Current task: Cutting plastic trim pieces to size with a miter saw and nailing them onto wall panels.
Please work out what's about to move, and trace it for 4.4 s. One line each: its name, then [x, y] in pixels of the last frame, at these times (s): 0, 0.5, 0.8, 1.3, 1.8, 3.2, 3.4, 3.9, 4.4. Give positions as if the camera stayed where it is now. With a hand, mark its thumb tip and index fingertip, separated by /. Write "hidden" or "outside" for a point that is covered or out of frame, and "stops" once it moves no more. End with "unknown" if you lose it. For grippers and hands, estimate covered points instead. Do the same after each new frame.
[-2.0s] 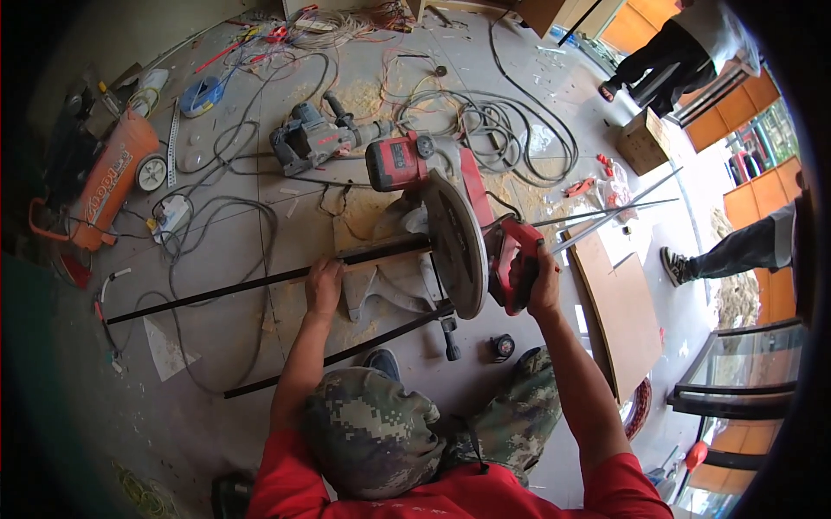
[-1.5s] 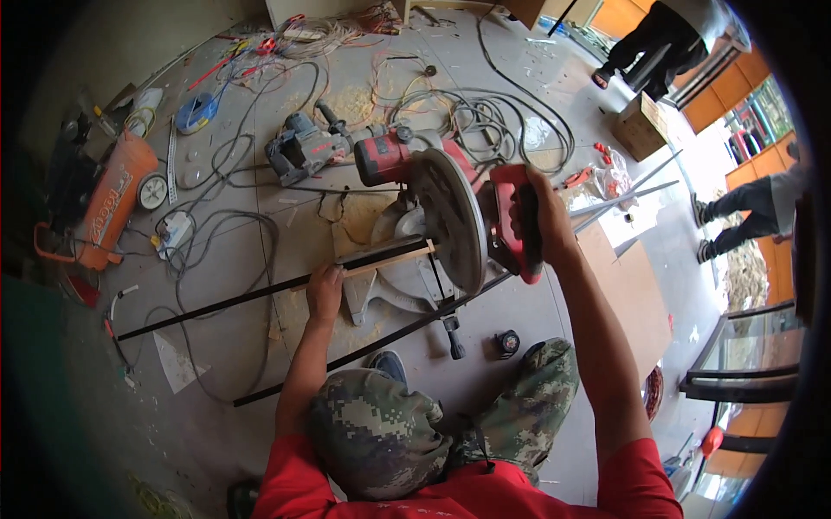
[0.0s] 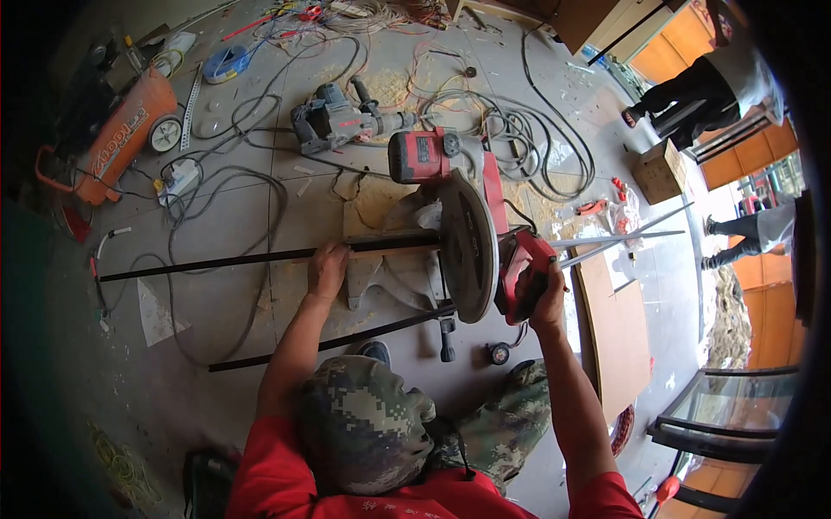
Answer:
red and grey miter saw: [467, 236] [478, 208] [481, 178] stops
black plastic trim strip: [266, 257] [272, 258] [278, 257] [290, 295] [286, 320] [297, 303] stops
black plastic trim strip: [610, 237] [610, 237] [610, 237] [565, 243] [557, 247] [451, 266] stops
tape measure: [497, 353] [497, 353] [497, 353] [497, 353] [497, 353] [423, 362] [419, 355] [411, 365] [536, 316]
left hand: [346, 254]/[346, 251] [344, 254]/[342, 251] [341, 253]/[339, 249] [330, 305]/[333, 298] [328, 337]/[332, 328] [411, 354]/[416, 356] [405, 352]/[407, 352] [407, 367]/[399, 367] [224, 301]/[227, 296]
right hand: [553, 262]/[532, 276] [563, 188]/[537, 205] [569, 149]/[543, 169] [516, 251]/[511, 257] [516, 252]/[518, 260] [425, 367]/[424, 359] [407, 370]/[413, 359] [396, 385]/[404, 366] [525, 325]/[533, 321]

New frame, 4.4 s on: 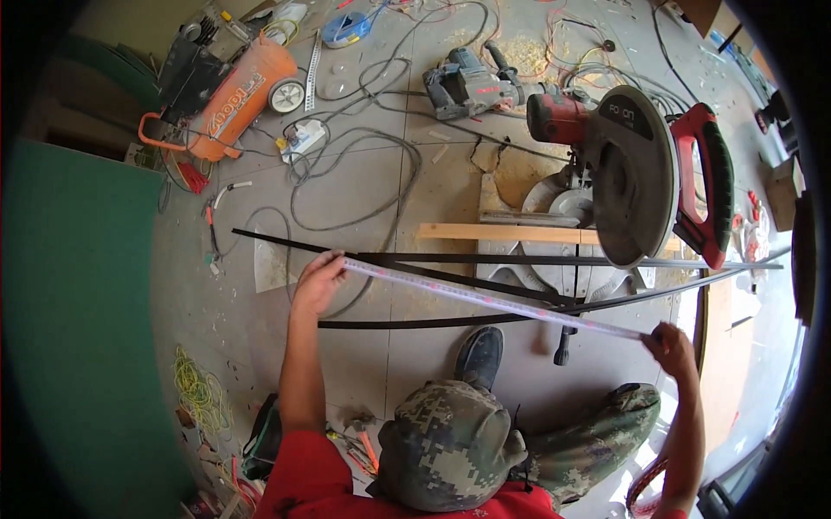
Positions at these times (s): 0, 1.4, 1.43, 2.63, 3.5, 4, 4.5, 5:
black plastic trim strip: [571, 261] [621, 258] [614, 259] [540, 275] [561, 262] [549, 261] [530, 266] [511, 272]
tape measure: [658, 341] [642, 275] [646, 276] [649, 273] [642, 277] [632, 273] [644, 283] [656, 293]
red pencil: hidden hidden hidden hidden hidden hidden [593, 308] [588, 276]
left hand: [344, 262]/[348, 257] [374, 253]/[379, 250] [360, 253]/[366, 250] [293, 266]/[293, 267] [555, 350]/[570, 333] [614, 305]/[614, 276] unknown
right hand: [645, 345]/[654, 342] [629, 280]/[633, 271] [635, 283]/[640, 275] [640, 282]/[652, 272] [638, 278]/[645, 268] [638, 283]/[642, 276] [582, 293]/[582, 274] [564, 270]/[559, 264]

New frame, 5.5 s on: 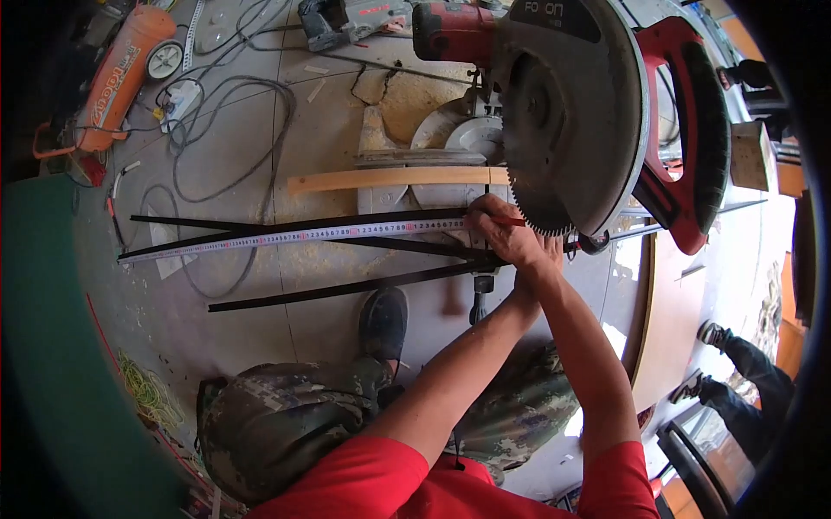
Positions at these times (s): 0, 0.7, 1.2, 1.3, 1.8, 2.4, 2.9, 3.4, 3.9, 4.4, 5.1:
red and grey miter saw: [571, 117] [571, 117] [571, 117] [571, 117] [571, 117] [571, 117] [571, 117] [571, 117] [571, 117] [568, 101] [542, 171]
black plastic trim strip: [415, 215] [414, 216] [419, 215] [420, 215] [429, 206] [427, 204] [427, 204] [434, 207] [434, 174] [417, 166] [423, 166]
tape measure: [592, 240] [592, 239] [590, 239] [589, 239] [567, 234] [522, 314] [489, 318] [509, 333] [521, 333] stops
red pencil: [506, 221] [504, 217] [507, 222] [537, 252] [576, 243] [539, 284] [503, 318] [511, 324] hidden hidden hidden
right hand: [472, 221]/[474, 213] [478, 218]/[474, 216] [485, 223]/[485, 215] [519, 229]/[521, 213] [572, 242]/[581, 225] [513, 335]/[513, 309] [491, 333]/[490, 300] [501, 339]/[505, 311] [740, 160]/[712, 151] [697, 37]/[670, 79] [683, 223]/[637, 217]

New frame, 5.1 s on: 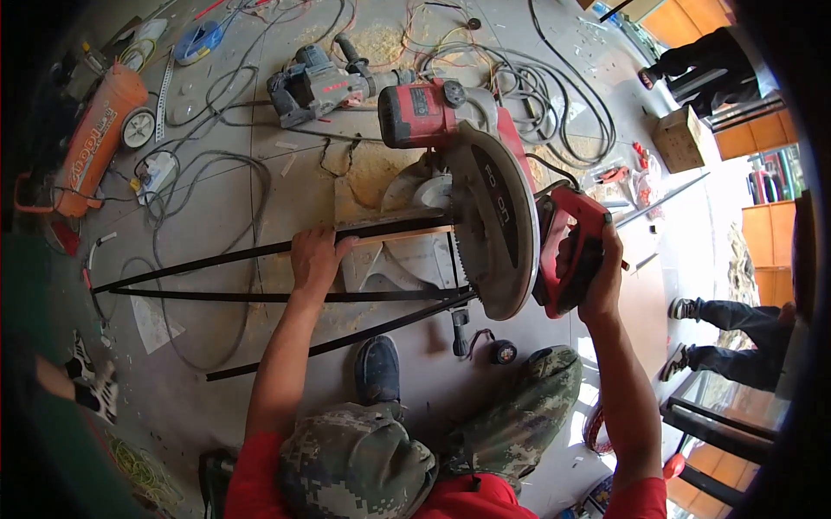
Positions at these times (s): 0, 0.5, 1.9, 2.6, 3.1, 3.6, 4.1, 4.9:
red and grey miter saw: [493, 214] [488, 222] [473, 195] [480, 195] [486, 197] [457, 193] [484, 204] [489, 212]
black plastic trim strip: [390, 227] [391, 229] [390, 216] [402, 217] [383, 220] [357, 217] [399, 218] [357, 226]
left hand: [352, 242]/[332, 238] [351, 244]/[330, 243] [337, 233]/[320, 227] [358, 248]/[367, 230] [367, 248]/[367, 238] [364, 241]/[363, 226] [368, 242]/[369, 235] [370, 254]/[375, 232]
right hand: [613, 223]/[576, 231] [601, 243]/[566, 245] [573, 212]/[540, 219] [576, 212]/[543, 219] [583, 213]/[555, 232] [572, 204]/[540, 202] [583, 209]/[548, 208] [605, 205]/[571, 227]

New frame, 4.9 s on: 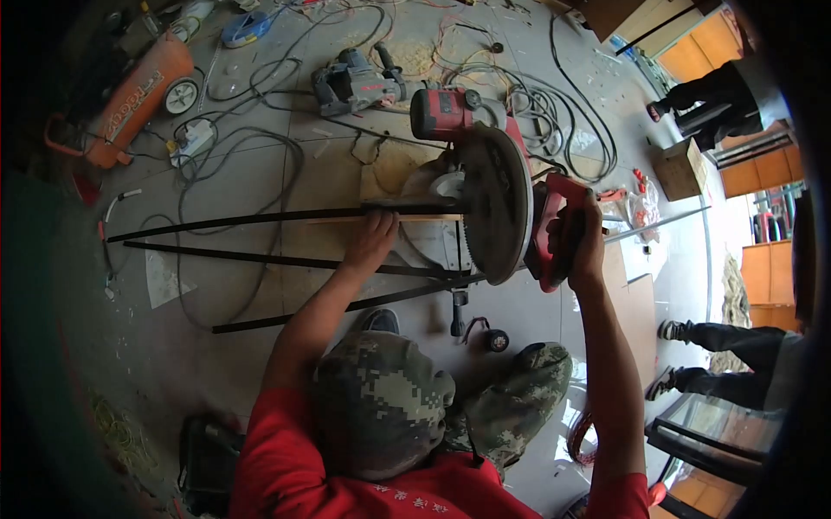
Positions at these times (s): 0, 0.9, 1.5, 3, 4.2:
right hand: [591, 197]/[564, 217] [595, 191]/[572, 212] [584, 221]/[556, 209] [577, 224]/[554, 231] [573, 230]/[550, 241]

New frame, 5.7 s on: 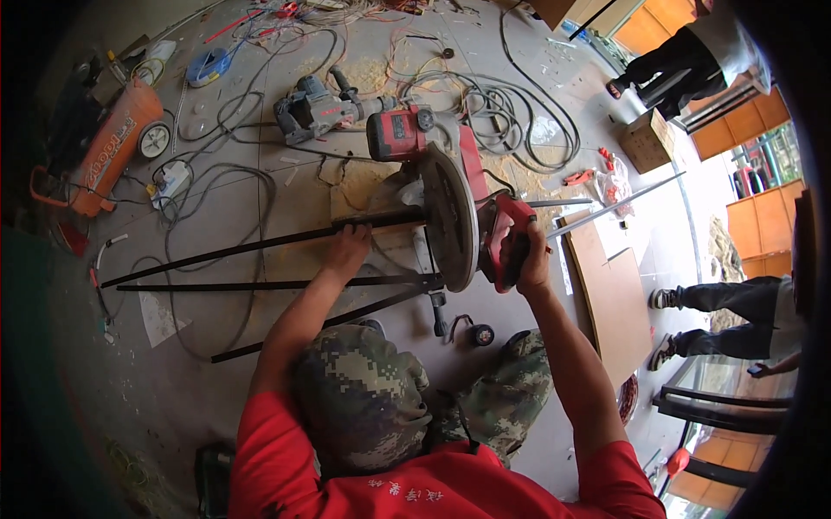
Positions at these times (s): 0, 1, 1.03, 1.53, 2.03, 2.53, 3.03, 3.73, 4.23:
red and grey miter saw: [451, 211] [451, 213] [451, 213] [449, 213] [449, 213] [458, 167] [443, 158] stops
black plastic trim strip: [351, 227] [348, 227] [348, 227] [345, 228] [338, 227] [293, 240] [288, 249] [282, 278] [272, 277]
short black trim offcut: hidden hidden hidden hidden hidden [494, 211] [494, 211] [488, 258] [559, 285]
red pencil: hidden hidden hidden hidden hidden hidden [536, 241] [562, 243] hidden
left hand: [358, 244]/[367, 225] [361, 243]/[367, 227] [361, 243]/[367, 227] [359, 243]/[366, 226] [359, 244]/[367, 227] [359, 240]/[361, 227] [348, 253]/[357, 242] [338, 300]/[340, 282] [333, 298]/[331, 285]
right hand: [532, 223]/[516, 242] [535, 227]/[514, 238] [534, 227]/[514, 238] [533, 226]/[512, 237] [532, 226]/[513, 241] [530, 134]/[517, 159] [533, 231]/[531, 234] [557, 229]/[558, 239] [537, 294]/[534, 298]

